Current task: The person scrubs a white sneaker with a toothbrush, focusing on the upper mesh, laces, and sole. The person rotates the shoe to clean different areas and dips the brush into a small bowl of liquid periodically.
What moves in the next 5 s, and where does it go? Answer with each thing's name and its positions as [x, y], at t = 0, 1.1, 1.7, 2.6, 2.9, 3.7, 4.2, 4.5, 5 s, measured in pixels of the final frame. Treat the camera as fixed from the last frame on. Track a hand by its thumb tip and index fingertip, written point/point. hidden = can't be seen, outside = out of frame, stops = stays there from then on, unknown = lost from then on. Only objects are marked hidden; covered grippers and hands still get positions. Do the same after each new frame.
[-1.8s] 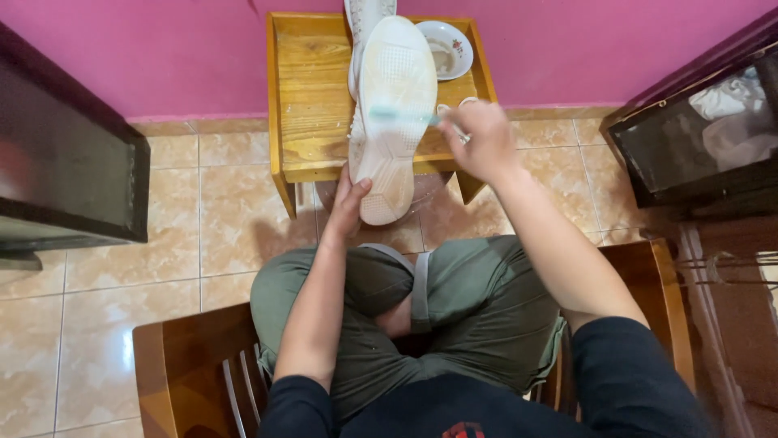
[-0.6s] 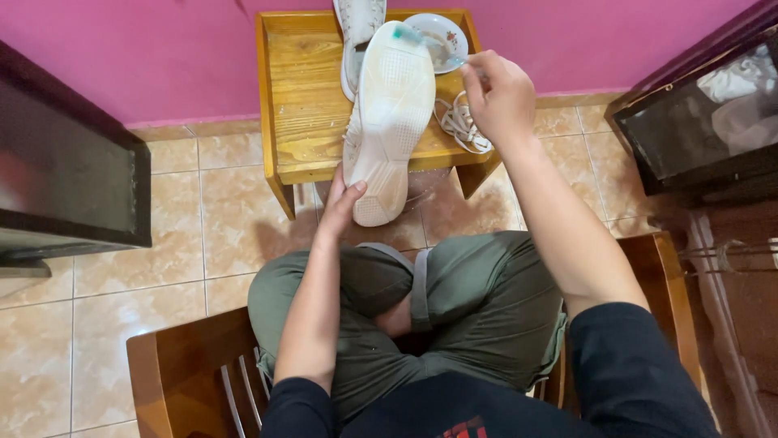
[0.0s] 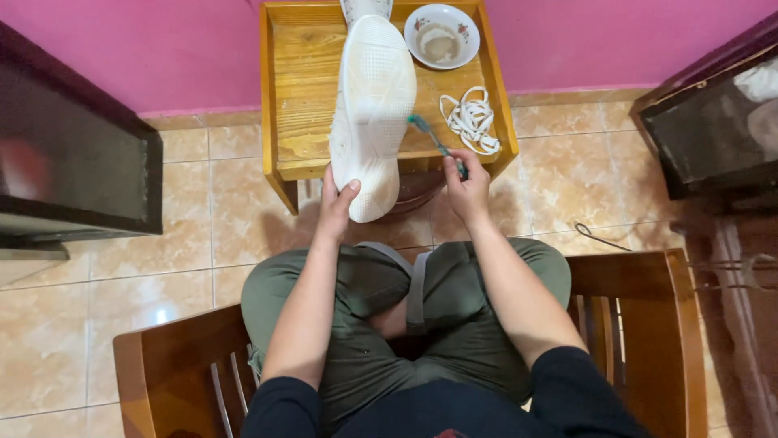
white sneaker: [371, 118] [384, 143] [363, 149] [408, 214] [410, 286] [363, 350] [381, 370] [390, 358] [378, 355]
teal toothbrush: [439, 145] [409, 169] [407, 177] [431, 274] [454, 317] [433, 356] [502, 304] [373, 390] [374, 386]
left hand: [360, 179]/[342, 151] [359, 186]/[349, 168] [346, 190]/[334, 180] [345, 274]/[354, 249] [348, 360]/[364, 351] [350, 403]/[351, 364] [374, 417]/[377, 393] [394, 406]/[393, 380] [385, 405]/[381, 395]
right hand: [448, 157]/[450, 150] [420, 173]/[426, 177] [423, 187]/[424, 181] [460, 285]/[459, 272] [485, 329]/[482, 316] [497, 340]/[482, 336] [510, 323]/[504, 306] [434, 409]/[445, 403] [401, 360]/[413, 361]

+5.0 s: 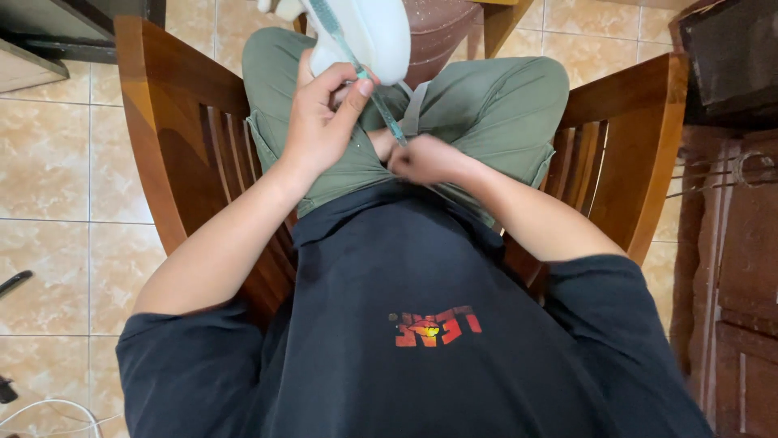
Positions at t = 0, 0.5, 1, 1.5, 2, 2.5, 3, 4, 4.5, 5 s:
white sneaker: [367, 27] [370, 24] [355, 15] [358, 14] [367, 23] [373, 37] [372, 35] outside outside [420, 13]
teal toothbrush: [359, 69] [357, 72] [341, 62] [346, 64] [353, 76] [355, 80] [354, 80] [345, 89] [388, 110] [517, 44]
left hand: [366, 83]/[364, 95] [369, 90]/[365, 104] [353, 82]/[354, 96] [357, 85]/[344, 108] [366, 100]/[365, 107] [367, 101]/[359, 116] [368, 102]/[357, 118] [354, 103]/[357, 99] [399, 135]/[389, 132] [386, 148]/[349, 86]
right hand: [387, 157]/[398, 165] [389, 88]/[395, 71] [379, 110]/[381, 95] [449, 118]/[443, 114] [568, 56]/[574, 19] [534, 117]/[519, 124] [514, 167]/[516, 173] [365, 106]/[364, 107] [397, 157]/[394, 173] [458, 106]/[473, 97]

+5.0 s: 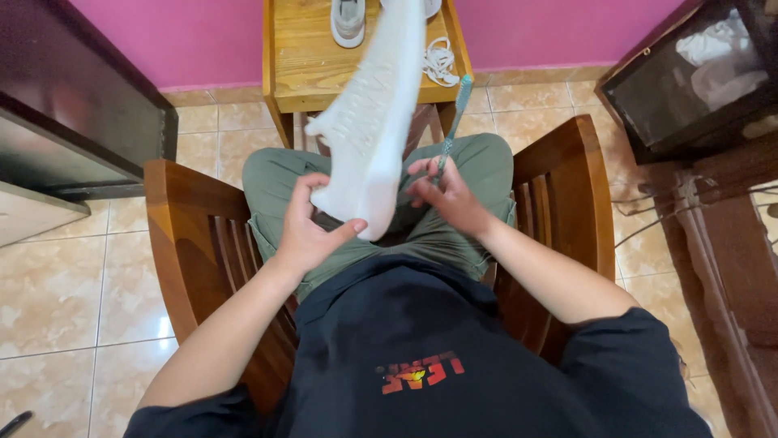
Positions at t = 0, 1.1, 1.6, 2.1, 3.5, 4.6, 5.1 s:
white sneaker: [372, 124] [408, 158] [414, 157] [412, 155] [385, 139] [370, 118] [380, 118]
teal toothbrush: [452, 131] [461, 157] [466, 146] [462, 145] [398, 171] [409, 156] [440, 124]
left hand: [364, 225]/[327, 183] [387, 247]/[350, 183] [382, 246]/[353, 180] [389, 244]/[347, 181] [384, 224]/[326, 166] [364, 216]/[303, 159] [361, 221]/[305, 160]
right hand: [418, 183]/[429, 174] [413, 191]/[427, 184] [412, 189]/[425, 186] [406, 192]/[419, 190] [401, 200]/[411, 223] [423, 176]/[433, 191] [444, 147]/[441, 173]

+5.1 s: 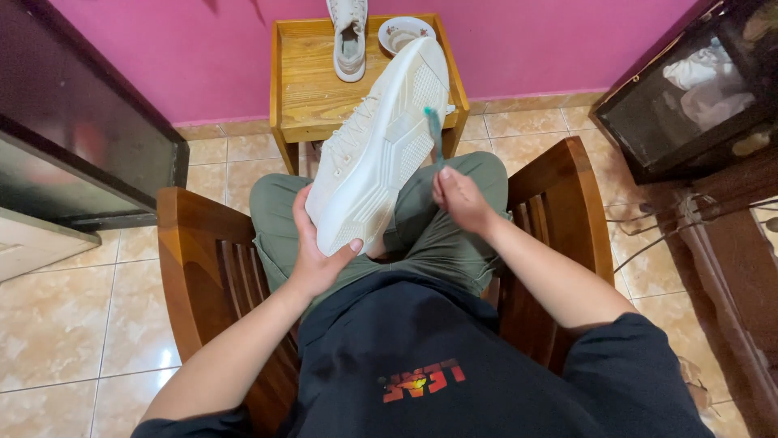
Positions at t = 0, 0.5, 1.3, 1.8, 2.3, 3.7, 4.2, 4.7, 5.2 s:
white sneaker: [379, 144] [376, 142] [377, 143] [369, 146] [362, 144] stops
teal toothbrush: [438, 148] [435, 154] [433, 154] [436, 151] [421, 167] [432, 152] stops
left hand: [363, 240]/[309, 184] [357, 239]/[306, 183] [358, 239]/[308, 182] [366, 237]/[307, 180] [346, 231]/[308, 175] stops
right hand: [442, 170]/[440, 195] [440, 173]/[437, 197] [437, 179]/[437, 191] [450, 164]/[449, 186] [441, 174]/[451, 189] [446, 166]/[449, 181] stops

